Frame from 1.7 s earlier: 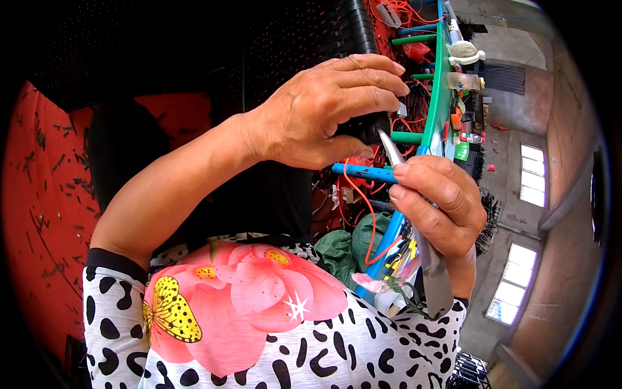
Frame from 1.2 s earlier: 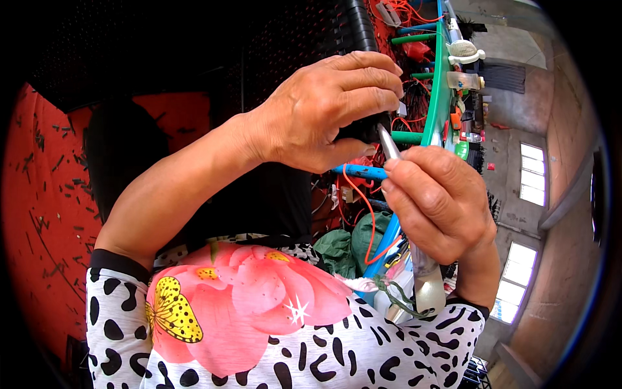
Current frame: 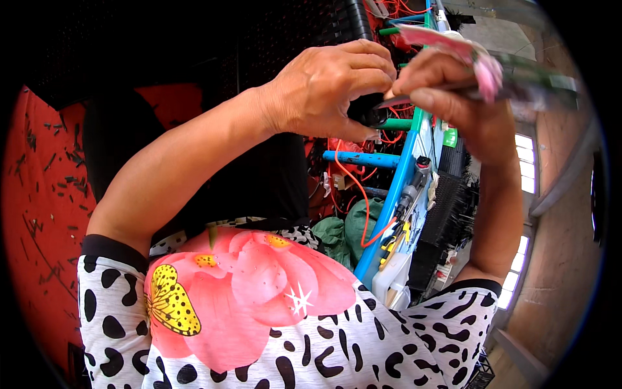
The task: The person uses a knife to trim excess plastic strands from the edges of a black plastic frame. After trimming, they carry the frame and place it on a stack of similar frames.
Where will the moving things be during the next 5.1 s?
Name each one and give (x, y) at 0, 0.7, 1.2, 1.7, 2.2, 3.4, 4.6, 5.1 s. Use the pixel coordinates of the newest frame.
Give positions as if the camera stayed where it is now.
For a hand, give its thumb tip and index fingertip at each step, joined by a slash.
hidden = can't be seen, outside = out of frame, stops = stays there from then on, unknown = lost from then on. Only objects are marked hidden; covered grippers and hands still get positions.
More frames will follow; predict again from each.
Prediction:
pointed metal knife with pink and green ribbons: (471, 89) (418, 203) (435, 188) (422, 193) (444, 186) (465, 95) (391, 112) (380, 120)
black L-shaped woven plastic frame: (282, 41) (284, 32) (284, 31) (286, 31) (286, 29) (283, 44) (288, 43) (290, 40)
left hand: (367, 122)/(388, 88) (366, 116)/(390, 84) (367, 115)/(390, 84) (367, 115)/(391, 84) (365, 116)/(389, 83) (359, 138)/(376, 106) (348, 154)/(376, 107) (347, 158)/(373, 111)
right hand: (416, 100)/(410, 83) (394, 168)/(399, 149) (395, 159)/(405, 141) (394, 160)/(399, 153) (400, 149)/(408, 135) (401, 119)/(398, 102) (372, 124)/(368, 125) (374, 126)/(363, 121)

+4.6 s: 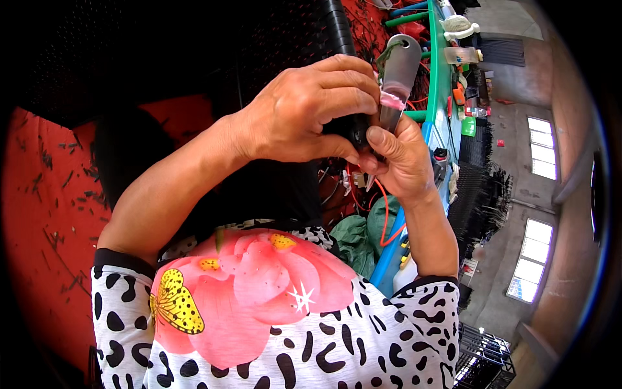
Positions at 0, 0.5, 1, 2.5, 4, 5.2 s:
pointed metal knife with pink and green ribbons: (391, 109) (381, 119) (384, 118) (428, 209) (457, 142) (422, 192)
black L-shaped woven plastic frame: (272, 51) (274, 47) (281, 53) (274, 73) (269, 85) (251, 87)
left hand: (349, 158)/(373, 106) (348, 162)/(370, 111) (350, 169)/(371, 118) (351, 163)/(339, 136) (362, 147)/(340, 119) (348, 178)/(321, 141)
right hand: (371, 125)/(368, 125) (375, 126)/(363, 122) (374, 134)/(366, 128) (437, 280)/(418, 221) (465, 114)/(417, 99) (449, 175)/(392, 125)

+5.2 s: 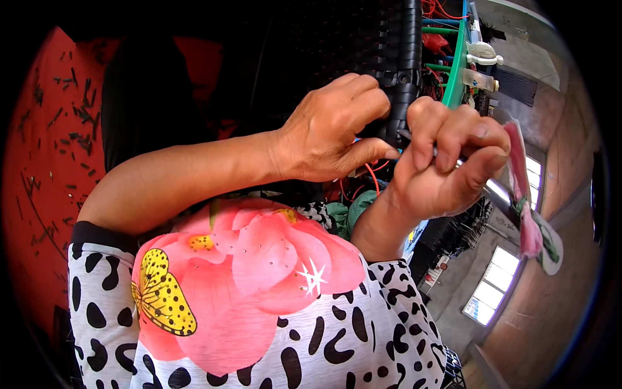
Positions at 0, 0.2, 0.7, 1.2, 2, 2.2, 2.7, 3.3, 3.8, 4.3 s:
pointed metal knife with pink and green ribbons: (486, 185) (477, 192) (468, 170) (459, 176) (411, 164) (398, 177) (398, 185) (441, 192) (442, 163) (471, 199)
black L-shaped woven plastic frame: (316, 47) (315, 50) (314, 52) (320, 44) (300, 10) (296, 16) (303, 24) (296, 20) (318, 13) (342, 22)
left hand: (389, 162)/(372, 120) (389, 164)/(372, 121) (384, 164)/(366, 127) (390, 146)/(360, 135) (339, 133)/(336, 102) (338, 132)/(334, 104) (345, 133)/(345, 98) (348, 137)/(344, 105) (370, 116)/(362, 85) (394, 135)/(391, 102)
right hand: (509, 176)/(471, 126) (505, 176)/(480, 130) (502, 164)/(487, 118) (493, 171)/(487, 146) (367, 116)/(361, 106) (353, 121)/(361, 112) (342, 130)/(376, 118) (482, 227)/(450, 178) (423, 158)/(435, 144) (440, 159)/(454, 158)

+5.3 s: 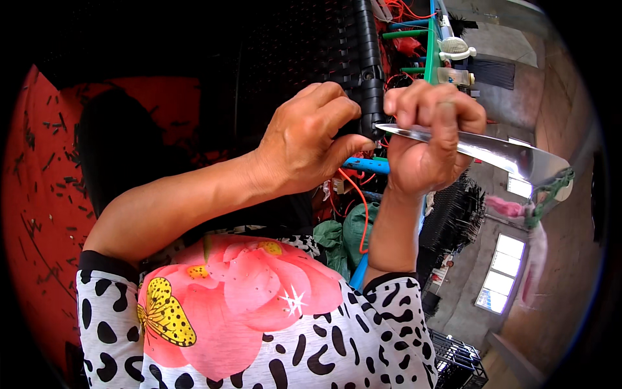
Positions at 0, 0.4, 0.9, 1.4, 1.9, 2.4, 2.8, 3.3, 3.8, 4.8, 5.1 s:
pointed metal knife with pink and green ribbons: (474, 147) (476, 169) (483, 172) (476, 171) (464, 173) (514, 80) (491, 53) (476, 54) (469, 109) (362, 114) (346, 126)
black L-shaped woven plastic frame: (287, 51) (286, 39) (281, 34) (280, 33) (280, 23) (282, 32) (277, 40) (272, 48) (255, 14) outside (205, 20)
left hand: (363, 145)/(349, 115) (371, 127)/(353, 99) (382, 117)/(362, 87) (391, 120)/(368, 90) (395, 104)/(372, 79) (400, 107)/(374, 78) (392, 110)/(367, 81) (387, 116)/(366, 87) (372, 112)/(337, 80) (271, 108)/(261, 94) (261, 121)/(260, 105)
right hand: (454, 119)/(437, 111) (488, 174)/(448, 124) (488, 144)/(454, 134) (461, 130)/(441, 127) (414, 93)/(427, 106) (464, 41)/(434, 38) (443, 13)/(434, 49) (444, 23)/(427, 65) (501, 103)/(456, 92) (289, 100)/(309, 77) (270, 115)/(296, 97)

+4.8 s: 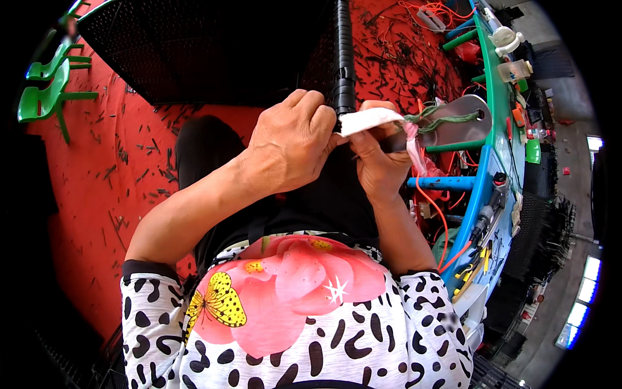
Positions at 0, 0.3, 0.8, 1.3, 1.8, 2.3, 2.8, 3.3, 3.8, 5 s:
pointed metal knife with pink and green ribbons: (418, 134) (407, 149) (384, 129) (358, 107) (379, 113) (383, 127) (403, 131) (440, 209) hidden hidden
black L-shaped woven plastic frame: (255, 53) (261, 70) (250, 73) (247, 78) (261, 88) (257, 83) (242, 54) (245, 61) (194, 33) outside
left hand: (336, 138)/(323, 127) (331, 150)/(326, 136) (322, 164)/(305, 139) (322, 166)/(300, 145) (351, 171)/(330, 148) (343, 176)/(327, 146) (289, 157)/(284, 140) (265, 60)/(267, 54) (295, 75)/(284, 65) outside
right hand: (348, 129)/(363, 106) (336, 144)/(356, 126) (349, 139)/(346, 132) (328, 145)/(342, 133) (351, 153)/(363, 138) (361, 150)/(360, 147) (390, 137)/(383, 136) (439, 228)/(447, 223) (457, 231)/(474, 221) (272, 5)/outside

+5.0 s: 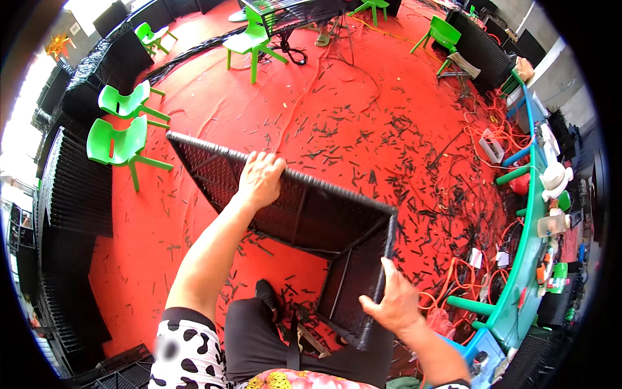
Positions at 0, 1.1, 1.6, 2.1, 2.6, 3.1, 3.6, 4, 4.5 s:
black L-shaped woven plastic frame: (306, 219) (163, 262) (104, 246) (71, 245) (53, 250) (49, 264) (44, 255) (42, 248) (40, 226)
left hand: (277, 180)/(280, 167) (140, 306)/(141, 299) (111, 332)/(108, 327) (91, 321)/(88, 317) (69, 311)/(66, 308) (63, 315)/(62, 312) (51, 297)/(50, 295) (44, 278)/(44, 275) (39, 243)/(38, 241)
right hand: (364, 299)/(386, 262) (279, 273)/(270, 246) (147, 227)/(137, 212) (77, 214)/(72, 206) (55, 219)/(53, 216) (48, 237)/(45, 235) (44, 238)/(43, 234) (46, 236)/(44, 230) (45, 221)/(44, 217)

